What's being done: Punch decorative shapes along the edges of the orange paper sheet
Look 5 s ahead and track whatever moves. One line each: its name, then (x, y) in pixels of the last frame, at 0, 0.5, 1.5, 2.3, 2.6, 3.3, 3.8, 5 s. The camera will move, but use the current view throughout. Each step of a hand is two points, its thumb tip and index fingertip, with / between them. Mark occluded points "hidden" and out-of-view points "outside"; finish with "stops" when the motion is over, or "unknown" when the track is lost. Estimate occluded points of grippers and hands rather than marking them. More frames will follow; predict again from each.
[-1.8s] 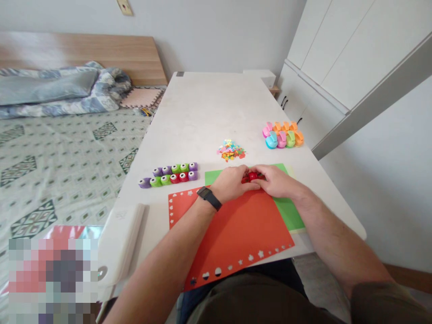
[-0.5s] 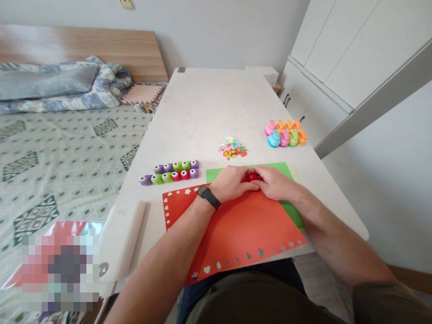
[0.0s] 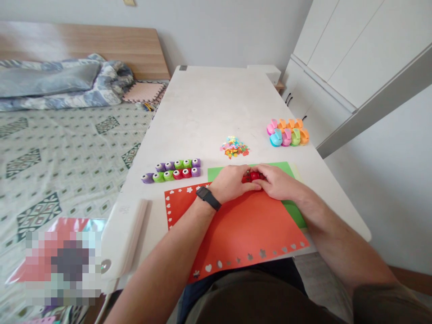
small red craft punch: (254, 176) (256, 173) (255, 172) (256, 172) (254, 173) (257, 171) (261, 163) (271, 171)
left hand: (261, 186)/(254, 178) (247, 179)/(247, 179) (246, 178)/(246, 181) (246, 178)/(245, 182) (245, 178)/(245, 181) (246, 178)/(245, 181) (246, 178)/(245, 181) (245, 180)/(250, 181)
right hand: (256, 182)/(249, 177) (255, 179)/(249, 171) (255, 177)/(248, 171) (255, 176)/(249, 171) (255, 177)/(247, 171) (256, 176)/(251, 170) (260, 164)/(256, 160) (259, 177)/(259, 180)

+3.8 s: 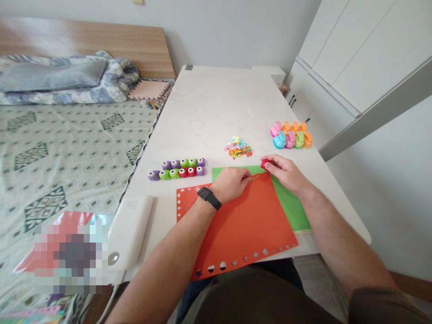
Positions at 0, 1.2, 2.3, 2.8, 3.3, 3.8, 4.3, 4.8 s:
small red craft punch: (265, 164) (275, 173) stops
right hand: (265, 165)/(261, 161) (263, 178)/(263, 181) stops

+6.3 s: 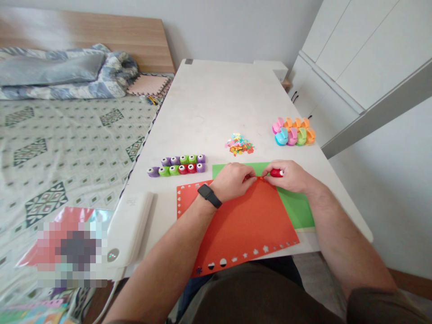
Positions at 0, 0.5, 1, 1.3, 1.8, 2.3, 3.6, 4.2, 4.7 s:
small red craft punch: (277, 173) (277, 171) (276, 174) (273, 175) (272, 176) (278, 171) (286, 150) stops
right hand: (267, 179)/(263, 177) (266, 173)/(263, 171) (265, 177)/(264, 174) (264, 175)/(263, 174) (265, 175)/(262, 175) (269, 171)/(265, 171) (282, 156)/(280, 147) (282, 153)/(286, 149) (279, 154)/(290, 149)

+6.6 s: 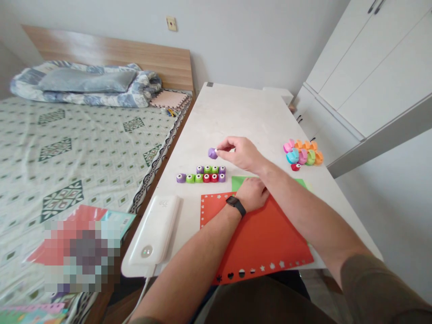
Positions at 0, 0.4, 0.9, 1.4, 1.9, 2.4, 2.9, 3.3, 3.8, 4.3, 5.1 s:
small purple craft punch: (213, 153) (281, 167) (286, 181) (285, 182) (286, 182) (285, 183) (284, 185) stops
right hand: (217, 153)/(218, 153) (282, 168)/(286, 168) (287, 187)/(281, 176) (287, 189)/(281, 177) (287, 188)/(283, 177) (286, 189)/(282, 179) (285, 191)/(279, 182) (283, 193)/(276, 182) (283, 193)/(275, 182) (283, 194)/(277, 185) (281, 193)/(277, 186)

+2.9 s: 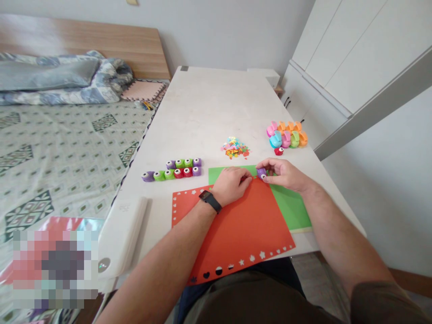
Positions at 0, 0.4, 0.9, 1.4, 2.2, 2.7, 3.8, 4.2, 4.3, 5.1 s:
small purple craft punch: (261, 173) (259, 175) (260, 175) (260, 175) (260, 175) (260, 175) (261, 176) (262, 172) (262, 171) (264, 163)
left hand: (250, 178)/(250, 181) (250, 178)/(250, 181) (250, 178)/(250, 181) (250, 178)/(250, 181) (250, 178)/(250, 181) (262, 187)/(253, 177) (266, 186)/(260, 179) (262, 185)/(258, 172) (260, 184)/(256, 173) (252, 178)/(254, 175)
right hand: (262, 180)/(257, 170) (261, 182)/(254, 170) (262, 182)/(254, 171) (261, 183)/(256, 173) (260, 182)/(256, 175) (261, 182)/(256, 175) (262, 183)/(255, 175) (261, 179)/(256, 169) (261, 178)/(256, 168) (266, 161)/(262, 162)

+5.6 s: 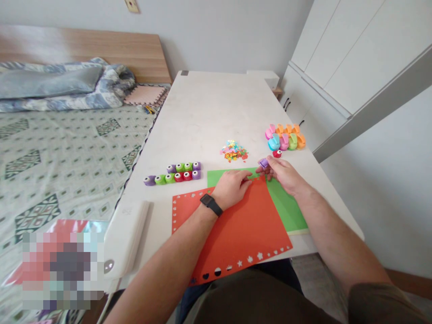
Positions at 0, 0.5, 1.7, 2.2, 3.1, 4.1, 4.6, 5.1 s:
small purple craft punch: (264, 164) (267, 161) (246, 151) (246, 153) (244, 147) (245, 143) (259, 161) (261, 170)
right hand: (267, 156)/(260, 165) (273, 151)/(262, 163) (242, 145)/(246, 147) (240, 147)/(245, 149) (241, 143)/(245, 148) (243, 138)/(246, 144) (258, 166)/(256, 162) (262, 175)/(257, 170)

